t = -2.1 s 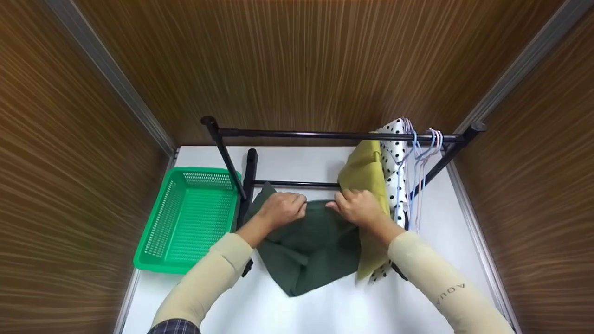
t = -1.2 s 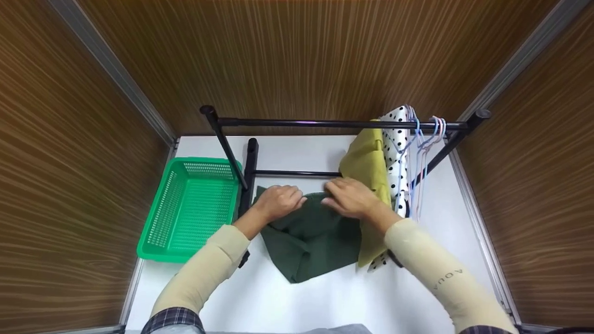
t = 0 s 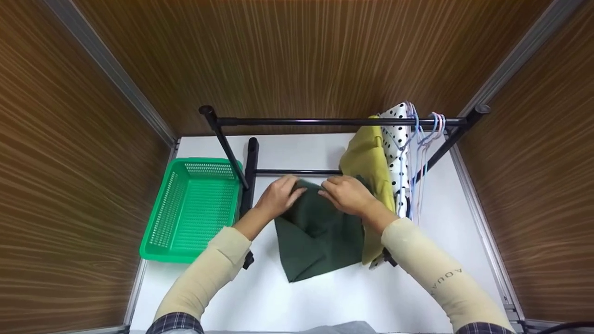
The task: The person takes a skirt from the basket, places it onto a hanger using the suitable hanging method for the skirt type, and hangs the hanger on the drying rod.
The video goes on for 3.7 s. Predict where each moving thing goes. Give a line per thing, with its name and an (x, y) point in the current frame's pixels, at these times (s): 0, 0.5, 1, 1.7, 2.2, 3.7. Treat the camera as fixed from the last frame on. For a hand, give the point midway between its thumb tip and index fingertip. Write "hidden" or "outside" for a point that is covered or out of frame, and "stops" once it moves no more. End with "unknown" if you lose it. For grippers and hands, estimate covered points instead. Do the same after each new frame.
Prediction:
dark green skirt: (318, 232) (321, 235) (322, 231) (320, 220) (319, 216) (311, 207)
left hand: (309, 184) (315, 187) (305, 186) (292, 184) (282, 187) (251, 200)
right hand: (326, 188) (318, 183) (324, 177) (332, 166) (338, 162) (360, 151)

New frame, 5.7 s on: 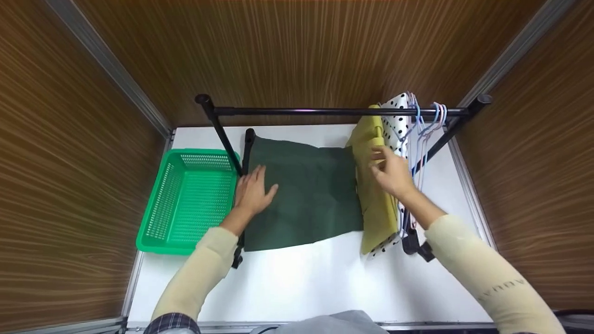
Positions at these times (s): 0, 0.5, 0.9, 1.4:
light blue wire hanger: hidden (426, 149) (427, 149) (439, 151)

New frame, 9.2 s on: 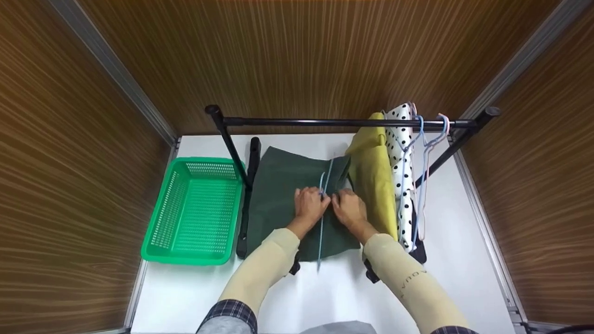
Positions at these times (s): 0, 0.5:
right hand: (342, 195) (355, 194)

